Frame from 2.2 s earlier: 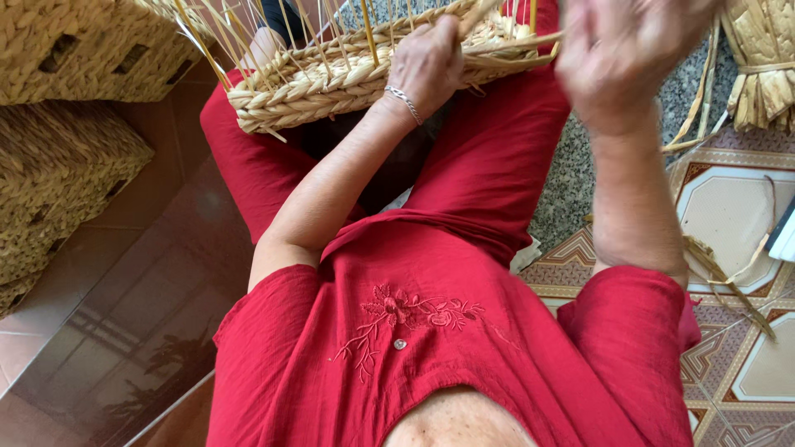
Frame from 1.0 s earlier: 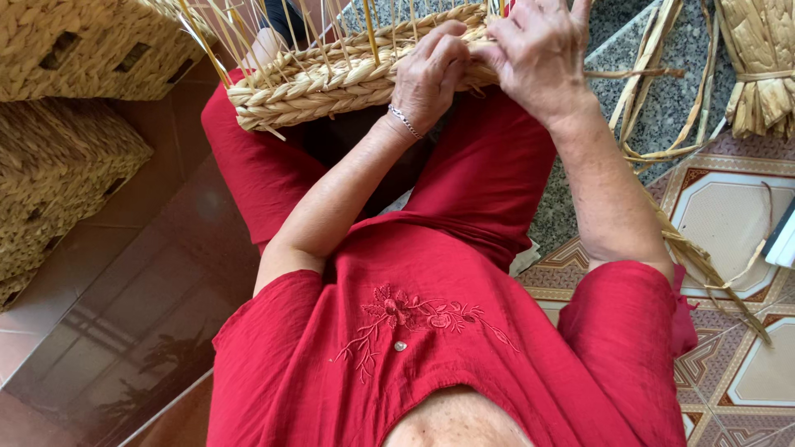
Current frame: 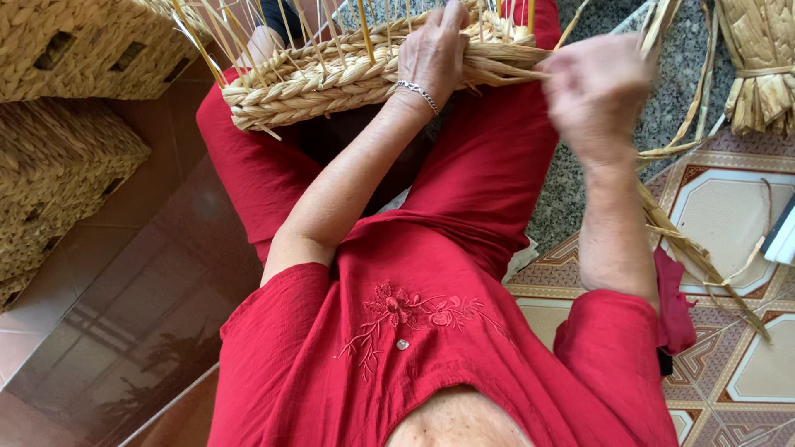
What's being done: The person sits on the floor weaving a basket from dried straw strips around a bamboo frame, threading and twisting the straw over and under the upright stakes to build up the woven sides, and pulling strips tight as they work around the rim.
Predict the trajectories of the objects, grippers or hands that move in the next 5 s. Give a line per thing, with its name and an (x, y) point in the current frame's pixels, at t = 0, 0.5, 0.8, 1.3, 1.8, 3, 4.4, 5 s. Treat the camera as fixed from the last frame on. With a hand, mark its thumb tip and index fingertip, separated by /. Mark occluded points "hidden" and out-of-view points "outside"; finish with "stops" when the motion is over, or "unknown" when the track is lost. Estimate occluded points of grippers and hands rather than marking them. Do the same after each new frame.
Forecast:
partly woven straw basket: (370, 60) (367, 61) (372, 63) (373, 63) (372, 61) (373, 63) (374, 65) (348, 66)
bunch of straw weaving strands: (509, 62) (514, 70) (505, 19) (458, 10) (493, 23) (517, 60) (511, 68) (488, 95)
left hand: (463, 37)/(459, 22) (463, 69)/(479, 37) (476, 42)/(470, 43) (462, 33)/(450, 26) (479, 37)/(466, 26) (473, 26)/(466, 5) (205, 48)/(210, 49) (392, 78)/(392, 48)
right hand: (555, 63)/(553, 69) (541, 95)/(552, 84) outside (493, 10)/(495, 2) (486, 62)/(482, 61) (545, 46)/(558, 53) (535, 20)/(526, 35) (517, 88)/(529, 95)

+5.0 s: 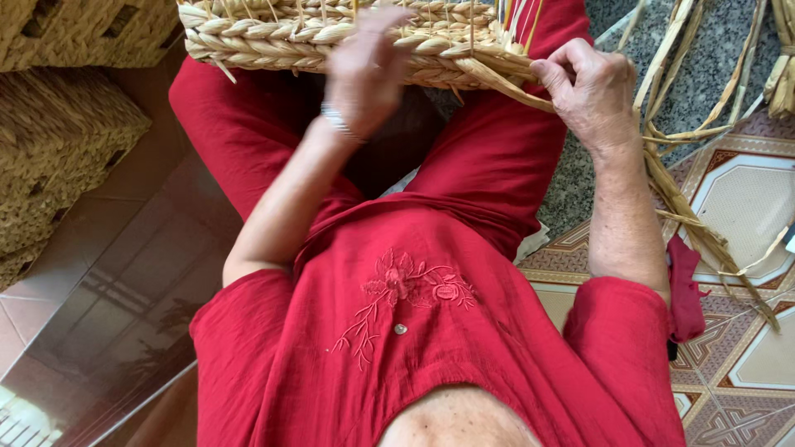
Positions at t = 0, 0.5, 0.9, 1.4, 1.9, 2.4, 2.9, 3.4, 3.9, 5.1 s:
partly woven straw basket: (354, 37) (356, 35) (354, 37) (357, 36) (356, 36) (356, 32) (358, 32) (358, 33) (359, 31) (364, 24)
bunch of straw weaving strands: (507, 72) (521, 86) (535, 89) (532, 84) (527, 31) (514, 20) (502, 12) (501, 25) (518, 61) (541, 79)
long dried straw strip: hidden hidden hidden hidden hidden hidden (670, 67) (670, 67) (670, 67) (657, 102)
left hand: (402, 52)/(403, 18) (473, 35)/(452, 26) (473, 42)/(483, 17) (500, 36)/(503, 32) (496, 49)/(500, 36) (489, 45)/(480, 35) (489, 47)/(485, 35) (495, 62)/(505, 32) (497, 64)/(497, 52) (492, 44)/(488, 34)
right hand: (539, 65)/(552, 72) (569, 95)/(577, 108) (581, 109)/(596, 109) (567, 111)/(584, 110) (590, 72)/(603, 60) (558, 50)/(572, 57) outside (495, 48)/(505, 31) (529, 49)/(554, 50) (707, 46)/(705, 48)

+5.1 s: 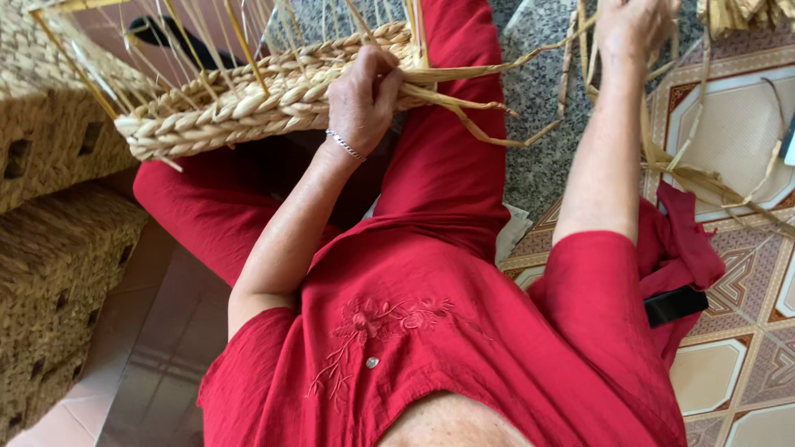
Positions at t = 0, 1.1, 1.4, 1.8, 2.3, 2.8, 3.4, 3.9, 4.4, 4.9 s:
bunch of straw weaving strands: (453, 84) (416, 78) (432, 81) (447, 82) (456, 70) (440, 66) (456, 77) (458, 67) (466, 89) (484, 63)
long dried straw strip: (591, 62) (555, 77) (556, 76) (549, 81) hidden hidden hidden hidden hidden hidden
left hand: (397, 68)/(388, 61) (404, 92)/(399, 91) (405, 55)/(396, 49) (407, 66)/(407, 41) (425, 76)/(426, 63) (404, 49)/(386, 23) (427, 56)/(426, 53) (313, 117)/(302, 91) (359, 115)/(354, 80) (393, 114)/(397, 79)
right hand: outside (415, 71)/(433, 66) (441, 71)/(447, 68) (461, 113)/(461, 92) (487, 30)/(479, 28) (468, 41)/(475, 26) outside/(421, 4) (515, 16)/(495, 9) (515, 33)/(495, 57) (605, 23)/(565, 33)

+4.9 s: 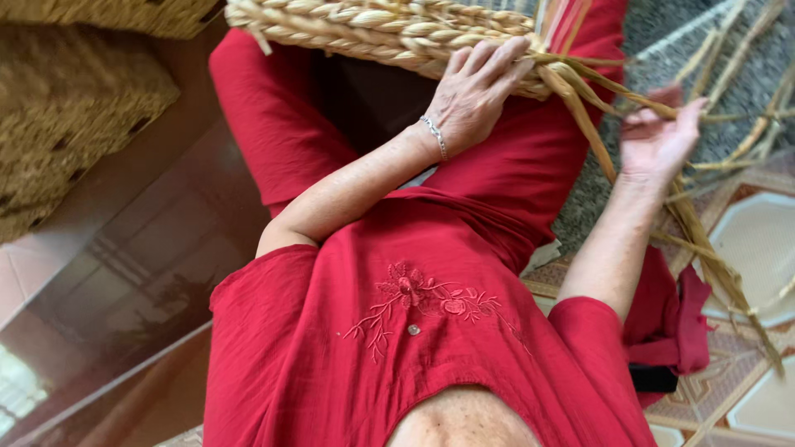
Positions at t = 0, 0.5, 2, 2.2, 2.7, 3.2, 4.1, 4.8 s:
partly woven straw basket: (391, 27) (392, 21) outside outside (428, 45) (413, 66) (396, 66) (390, 77)
bunch of straw weaving strands: (584, 87) (581, 88) outside outside (402, 88) (394, 106) (395, 99) (375, 115)
left hand: (497, 94)/(523, 60) (538, 59)/(548, 55) outside outside (296, 34)/(297, 38) (306, 81)/(278, 57) (343, 108)/(347, 78) (367, 115)/(372, 92)
right hand: (716, 98)/(675, 90) (575, 113)/(591, 115) outside outside (508, 125)/(537, 130) (536, 123)/(557, 126) (444, 88)/(460, 91) (391, 103)/(387, 105)

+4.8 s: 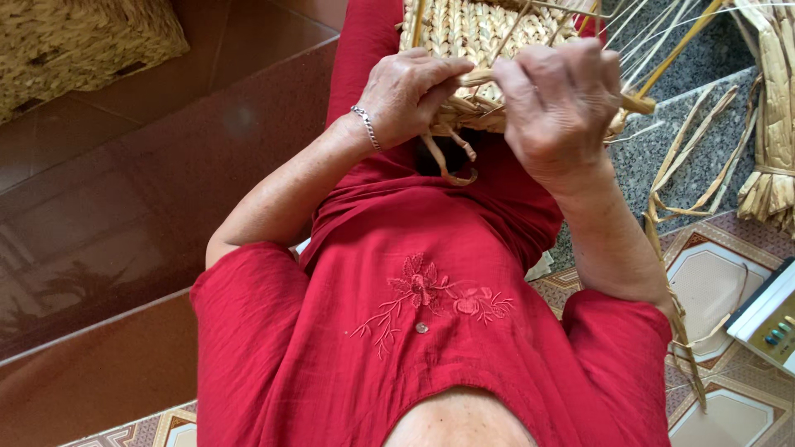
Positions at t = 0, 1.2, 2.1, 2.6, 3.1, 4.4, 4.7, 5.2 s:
partly woven straw basket: (503, 47) (516, 66) (515, 82) (518, 57) (526, 46) (512, 58) (515, 64) (498, 55)
bunch of straw weaving strands: (475, 79) (453, 107) (458, 105) (479, 120) (487, 120) (451, 94) (493, 105) (478, 97)
long dried straw strip: (733, 155) (733, 155) (733, 155) (733, 155) hidden (580, 109) (586, 116) hidden
left hand: (453, 84)/(467, 63) (440, 71)/(435, 63) (412, 52)/(414, 48) (424, 47)/(422, 42) (425, 51)/(422, 45) (435, 67)/(438, 40) (436, 71)/(447, 33) (438, 108)/(443, 89)
right hand: (509, 65)/(508, 65) (467, 106)/(489, 103) (474, 139)/(473, 117) (659, 148)/(653, 144) unknown

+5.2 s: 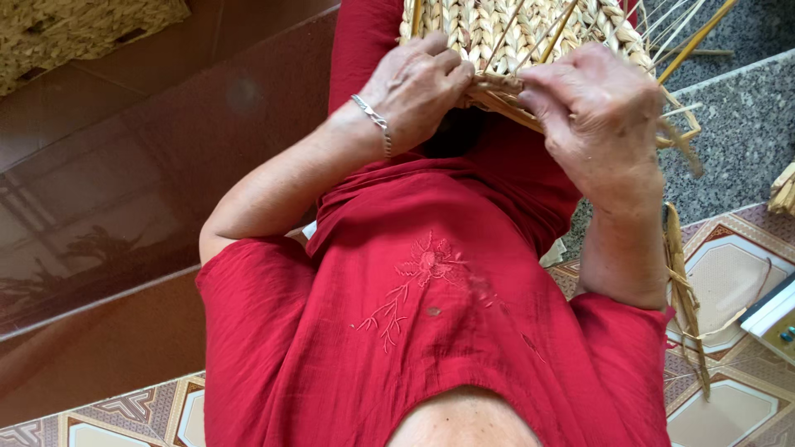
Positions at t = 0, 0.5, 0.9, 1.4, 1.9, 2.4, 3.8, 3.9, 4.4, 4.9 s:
partly woven straw basket: (522, 40) (539, 31) (562, 20) (564, 16) (535, 40) (537, 38) (538, 55) (538, 57) (535, 55) (534, 49)
bunch of straw weaving strands: (497, 87) (476, 30) (478, 43) (505, 109) (525, 102) (485, 75) (526, 120) (508, 114) (503, 103) (534, 95)
left hand: (452, 95)/(459, 74) (448, 55)/(437, 43) (451, 48)/(434, 27) (457, 98)/(469, 62) (456, 60)/(466, 41) (464, 83)/(467, 75) (483, 52)/(467, 20) (483, 54)/(467, 18) (481, 67)/(491, 38) (522, 59)/(508, 54)
right hand: (529, 87)/(528, 71) (504, 69)/(515, 38) (480, 72)/(465, 73) (448, 123)/(474, 65) (578, 106)/(658, 71) (492, 87)/(500, 46) (571, 137)/(602, 130) (534, 146)/(562, 133) (531, 131)/(535, 120) (556, 96)/(575, 98)

